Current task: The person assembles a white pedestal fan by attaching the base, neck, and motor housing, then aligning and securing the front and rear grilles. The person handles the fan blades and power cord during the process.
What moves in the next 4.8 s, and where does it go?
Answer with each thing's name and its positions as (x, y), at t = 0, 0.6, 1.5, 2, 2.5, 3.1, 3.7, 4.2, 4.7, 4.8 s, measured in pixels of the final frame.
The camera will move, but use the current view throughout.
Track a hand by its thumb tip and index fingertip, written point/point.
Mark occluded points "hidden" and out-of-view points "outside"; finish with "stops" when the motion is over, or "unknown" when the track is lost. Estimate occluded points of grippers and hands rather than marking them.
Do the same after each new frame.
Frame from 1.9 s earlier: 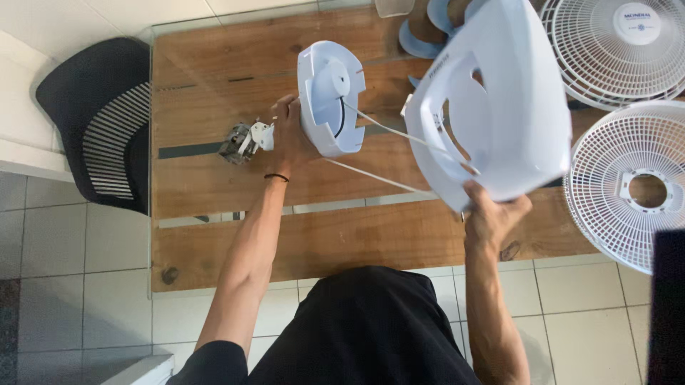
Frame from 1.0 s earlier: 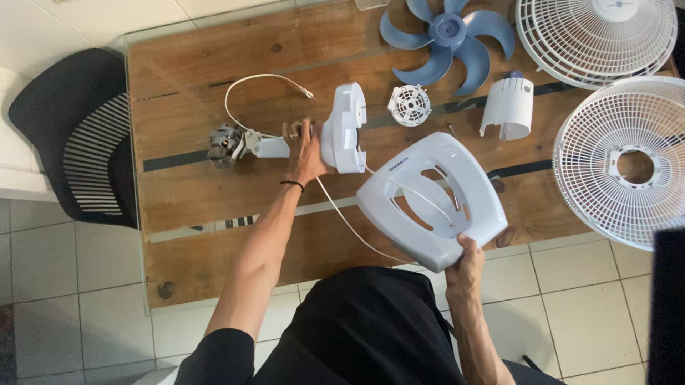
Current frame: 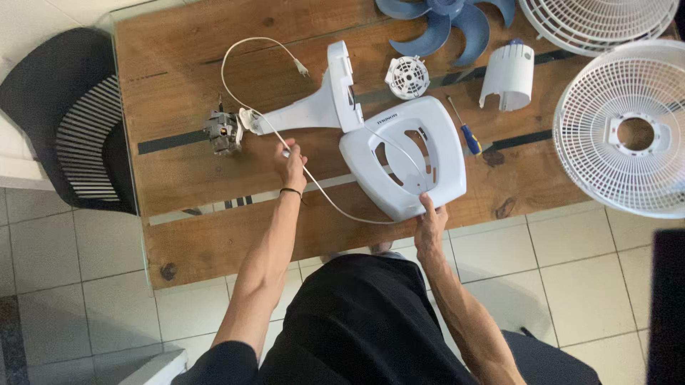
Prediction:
white square fan base: (404, 158) (412, 161) (412, 161) (412, 161) (412, 161) (420, 156) (419, 165) stops
white power cord: (305, 171) (374, 214) (408, 231) (391, 188) (402, 173) (409, 185) (398, 189) (522, 117) (519, 132) (518, 135)
round silver and white knob: hidden hidden (502, 209) (515, 145) (536, 140) (550, 143) stops
left hand: (297, 145)/(295, 142) (369, 182)/(373, 182) (368, 192)/(374, 190) (360, 190)/(361, 186) (357, 199)/(349, 194) (427, 228)/(426, 191) (412, 228)/(421, 201) (436, 194)/(433, 191) (460, 154)/(461, 149) (441, 144)/(445, 136)
right hand: (425, 196)/(428, 188) (444, 200)/(463, 198) (469, 181)/(452, 149) (479, 146)/(503, 137) (506, 156)/(523, 149) (434, 173)/(436, 161) (430, 149)/(427, 151) (456, 107)/(446, 116) (435, 184)/(430, 182) (446, 169)/(439, 171)

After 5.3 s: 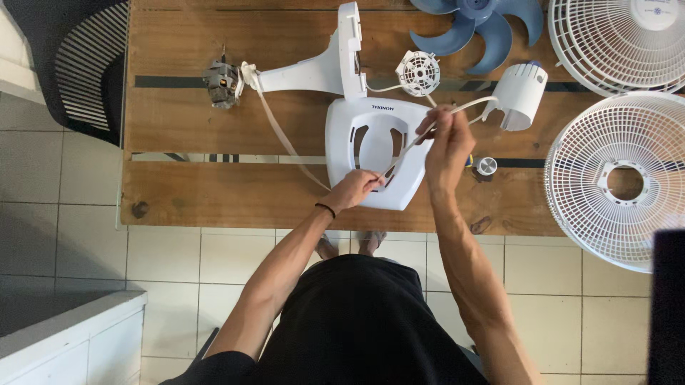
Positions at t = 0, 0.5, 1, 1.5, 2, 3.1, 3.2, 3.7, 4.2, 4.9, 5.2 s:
white square fan base: (378, 153) (381, 153) (377, 156) (376, 157) (377, 162) (356, 171) (351, 174) (351, 174) (351, 174) (333, 180) (346, 189)
white fan neck with motor: (310, 74) (310, 74) (310, 74) (310, 74) (310, 74) (310, 74) (310, 74) (306, 78) (305, 70) (343, 87) (354, 92)
white power cord: (449, 111) (436, 134) (452, 145) (464, 114) (453, 108) (493, 105) (483, 101) (483, 183) (443, 193) (432, 166) (432, 166)
left hand: (376, 183)/(381, 183) (394, 150)/(403, 141) (347, 201)/(364, 187) (346, 211)/(365, 191) (348, 215)/(367, 196) (320, 207)/(326, 186) (320, 152)/(311, 136) (286, 65)/(306, 81) (281, 56)/(294, 64) (331, 61)/(332, 67) (344, 62)/(344, 69)
right hand: (446, 111)/(430, 113) (383, 173)/(384, 174) (411, 118)/(403, 123) (438, 88)/(425, 93) (422, 84)/(413, 84) (542, 26)/(517, 34) (523, 49)/(504, 53) (402, 164)/(401, 148) (377, 208)/(383, 204) (345, 207)/(392, 190) (365, 196)/(381, 198)

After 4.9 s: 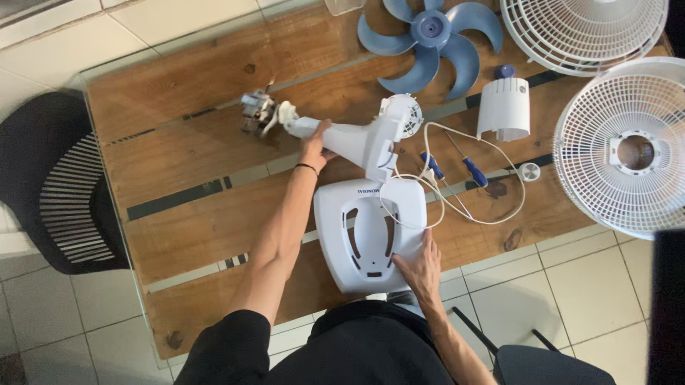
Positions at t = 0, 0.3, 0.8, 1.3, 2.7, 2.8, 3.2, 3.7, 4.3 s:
white square fan base: (370, 235) (384, 239) (384, 239) (384, 239) (389, 223) (392, 222) (400, 215) (406, 213) (410, 207)
white fan neck with motor: (345, 139) (355, 140) (369, 142) (366, 127) (352, 110) stops
short blue and yellow screwdriver: (472, 168) (472, 168) (472, 168) (472, 168) (472, 168) (472, 168) (472, 168) (488, 152) (509, 151)
left hand: (328, 121)/(328, 124) (342, 119)/(340, 122) (358, 123)/(355, 127) (357, 91)/(350, 93) (378, 254)/(333, 231) (379, 249)/(334, 229) (387, 240)/(350, 225) (395, 244)/(362, 227) (395, 244)/(357, 223)
right hand: (392, 258)/(431, 227) (414, 246)/(426, 240) (429, 141)/(421, 114) (414, 138)/(407, 117) (426, 250)/(445, 225) (429, 246)/(448, 222) (457, 233)/(459, 212) (473, 177)/(474, 151) (494, 171)/(493, 155)

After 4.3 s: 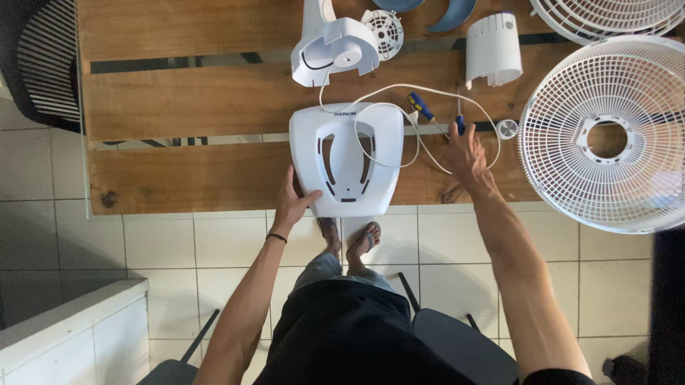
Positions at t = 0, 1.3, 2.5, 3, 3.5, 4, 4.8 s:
white square fan base: (347, 159) (325, 171) stops
white power cord: (420, 139) (420, 139) (420, 139) (420, 139) (410, 147) (333, 178) (257, 223)
short blue and yellow screwdriver: (460, 122) (236, 190) (181, 166) (186, 155) (191, 143) stops
long blue and yellow screwdriver: (424, 110) (208, 145) (181, 132) (173, 119) (177, 114) stops
left hand: (321, 193)/(291, 163) (231, 158)/(241, 157) (184, 153)/(183, 151) (182, 139)/(178, 133) (318, 165)/(319, 160) (305, 152)/(329, 150) (111, 157)/(130, 158)
right hand: (449, 144)/(452, 126) (241, 208)/(234, 178) (184, 184)/(184, 161) (364, 167)/(363, 158) (407, 169)/(420, 167) (317, 168)/(322, 146) (294, 175)/(287, 168)

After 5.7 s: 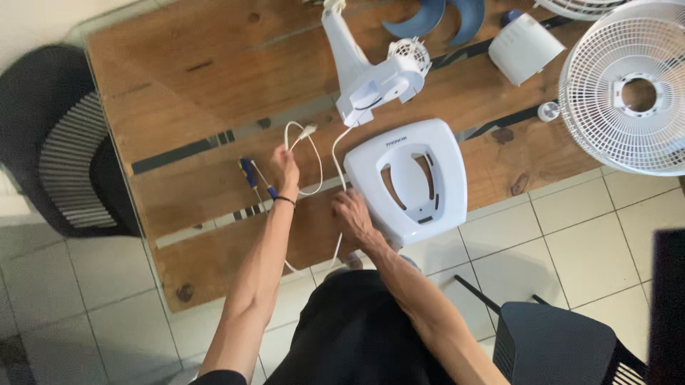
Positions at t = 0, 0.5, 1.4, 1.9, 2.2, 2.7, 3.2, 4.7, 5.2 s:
white square fan base: (408, 182) (408, 182) (434, 156) (432, 147) (420, 149) (392, 154) stops
white power cord: (319, 182) (303, 176) stops
left hand: (289, 145)/(288, 139) (300, 177)/(298, 166) (441, 215)/(425, 170) (450, 201)/(438, 166) (468, 199)/(463, 176) (614, 172)/(622, 139) outside outside outside
right hand: (334, 213)/(331, 208) (337, 241)/(335, 230) (503, 179)/(518, 161) (509, 183)/(528, 153) (542, 186)/(564, 162) (648, 169)/(678, 149) outside outside outside

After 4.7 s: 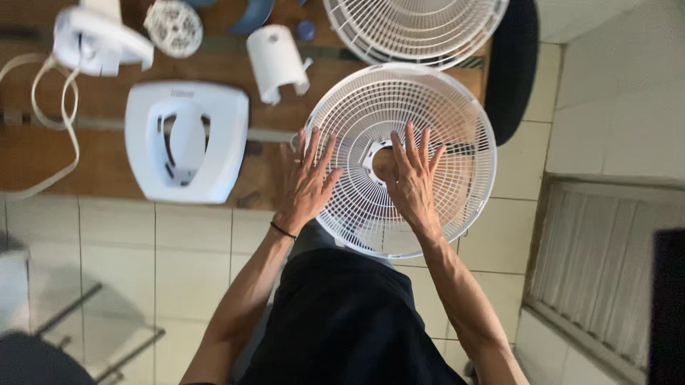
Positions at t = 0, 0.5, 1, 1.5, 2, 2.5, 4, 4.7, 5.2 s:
left hand: (342, 171)/(333, 136) (395, 154)/(379, 121) (491, 123)/(464, 99) (523, 86)/(490, 73) (532, 51)/(496, 54) (517, 33)/(482, 54) (509, 24)/(477, 58) (511, 24)/(477, 60) (508, 29)/(476, 67)
right hand: (384, 169)/(393, 136) (431, 144)/(442, 108) (537, 103)/(539, 60) (565, 47)/(547, 8) (546, 16)/outside (509, 10)/(464, 7) (487, 22)/(445, 18) (485, 15)/(441, 12) (487, 13)/(436, 13)

